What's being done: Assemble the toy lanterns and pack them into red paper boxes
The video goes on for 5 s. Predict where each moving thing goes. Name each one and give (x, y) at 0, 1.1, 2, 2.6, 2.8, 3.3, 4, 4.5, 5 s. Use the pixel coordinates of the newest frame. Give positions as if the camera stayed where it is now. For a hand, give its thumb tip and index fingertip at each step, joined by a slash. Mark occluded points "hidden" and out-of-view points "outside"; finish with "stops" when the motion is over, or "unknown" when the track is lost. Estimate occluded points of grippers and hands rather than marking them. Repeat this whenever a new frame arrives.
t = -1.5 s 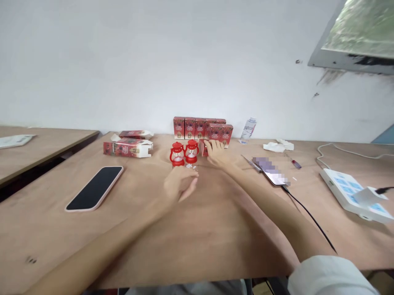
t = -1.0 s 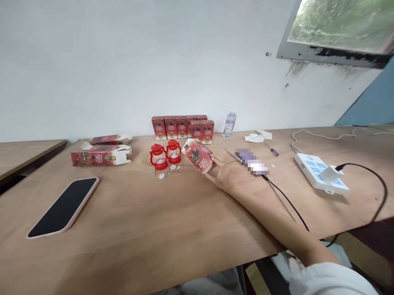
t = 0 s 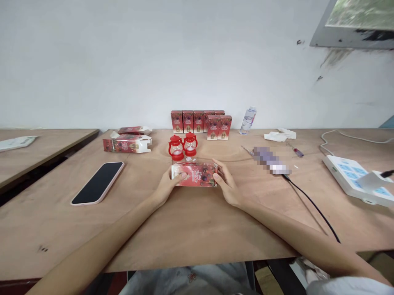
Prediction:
red paper box: (195, 175) (190, 169) (190, 170) (189, 170) (191, 172) (194, 177) (157, 158) (174, 173) (173, 173)
left hand: (186, 174)/(184, 168) (181, 168)/(181, 165) (182, 170)/(182, 165) (181, 168)/(182, 167) (183, 170)/(184, 166) (187, 176)/(185, 169) (168, 166)/(140, 151) (182, 185)/(179, 174) (189, 186)/(188, 184)
right hand: (215, 174)/(213, 160) (218, 171)/(212, 169) (219, 171)/(223, 162) (212, 174)/(213, 166) (214, 176)/(213, 178) (213, 176)/(211, 179) (238, 152)/(238, 152) (237, 153)/(236, 150) (196, 202)/(200, 182)

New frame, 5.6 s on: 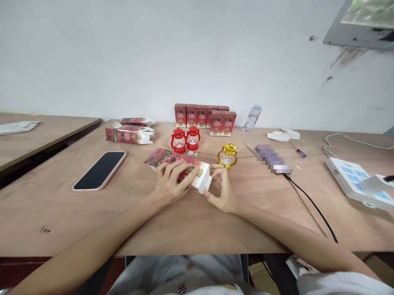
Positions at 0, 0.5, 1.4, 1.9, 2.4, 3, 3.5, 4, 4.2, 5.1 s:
red paper box: (185, 170) (189, 171) (183, 167) (180, 165) (159, 154) (125, 149) (123, 145) stops
gold toy lantern: (228, 157) (228, 157) (228, 157) (228, 157) (228, 157) (227, 157) (225, 159) (201, 173) (199, 169) (193, 168)
left hand: (192, 180)/(195, 172) (192, 177)/(199, 163) (185, 169)/(197, 165) (182, 166)/(193, 161) (159, 152)/(165, 149) (117, 152)/(127, 143) (151, 147)/(151, 139) (204, 190)/(201, 175) (202, 185)/(199, 168) (188, 167)/(185, 168)
right hand: (204, 191)/(213, 179) (212, 184)/(218, 172) (205, 179)/(207, 179) (211, 173)/(209, 179) (214, 176)/(207, 181) (221, 168)/(229, 154) (220, 164)/(230, 148) (214, 174)/(215, 162) (217, 172)/(216, 172) (217, 163)/(216, 171)

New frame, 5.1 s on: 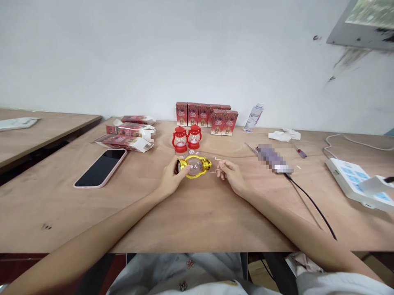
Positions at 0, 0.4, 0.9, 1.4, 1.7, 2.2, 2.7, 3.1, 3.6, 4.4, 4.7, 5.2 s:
gold toy lantern: (195, 166) (196, 166) (200, 170) (187, 164) (180, 161) (184, 168) (188, 174) (188, 174) (183, 169) (186, 172) stops
thin wire lantern handle: (212, 165) (216, 163) (217, 166) (218, 157) (212, 157) (208, 156) stops
small white battery cover: hidden hidden hidden hidden (180, 165) (187, 170) (192, 175) (192, 175) (186, 169) (189, 173) stops
right hand: (218, 162)/(217, 170) (219, 161)/(220, 169) (216, 164)/(218, 171) (227, 155)/(222, 159) (214, 160)/(213, 162) (206, 159)/(207, 154) (193, 180)/(191, 181) (194, 178)/(192, 180) (211, 155)/(211, 158) (196, 174)/(193, 172) (194, 175)/(191, 172) (194, 178)/(188, 177)

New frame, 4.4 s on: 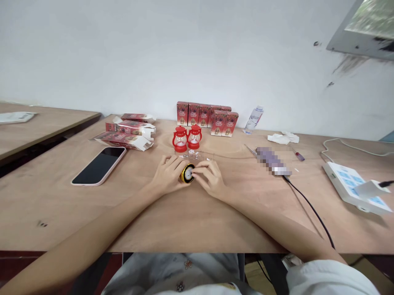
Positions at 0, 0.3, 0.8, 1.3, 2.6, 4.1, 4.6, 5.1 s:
small white battery cover: (189, 173) (190, 175) (189, 175) (190, 179) hidden (209, 158) stops

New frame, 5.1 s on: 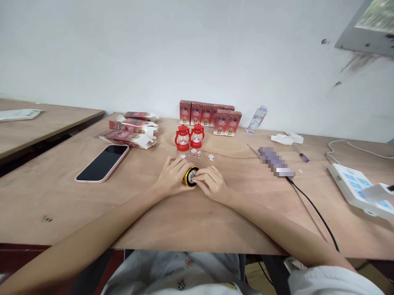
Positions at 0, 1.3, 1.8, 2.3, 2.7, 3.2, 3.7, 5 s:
gold toy lantern: (189, 175) (180, 159) (183, 163) (187, 161) (201, 162) (217, 134) (214, 139) (214, 139)
red paper box: (221, 122) (221, 122) (221, 122) (221, 122) (221, 122) (221, 122) (219, 121) (196, 164)
left hand: (196, 180)/(193, 169) (187, 164)/(195, 161) (191, 168)/(197, 167) (192, 172)/(201, 171) (193, 174)/(208, 172) (189, 174)/(187, 171) (188, 171)/(187, 167) (189, 162)/(191, 154)
right hand: (197, 180)/(195, 182) (197, 170)/(207, 174) unknown

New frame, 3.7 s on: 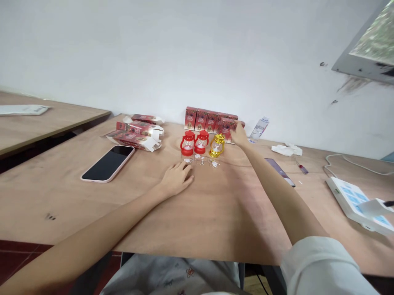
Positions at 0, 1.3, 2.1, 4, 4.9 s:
red paper box: (227, 129) (217, 169) (216, 168) (207, 153) (200, 166)
left hand: (192, 176)/(191, 171) (196, 167)/(197, 159) (192, 161)/(193, 160) (189, 171)/(171, 146) (197, 182)/(198, 170)
right hand: (231, 129)/(233, 121) (225, 169)/(226, 159) (233, 166)/(229, 160) (258, 151)/(254, 154) (215, 182)/(217, 171)

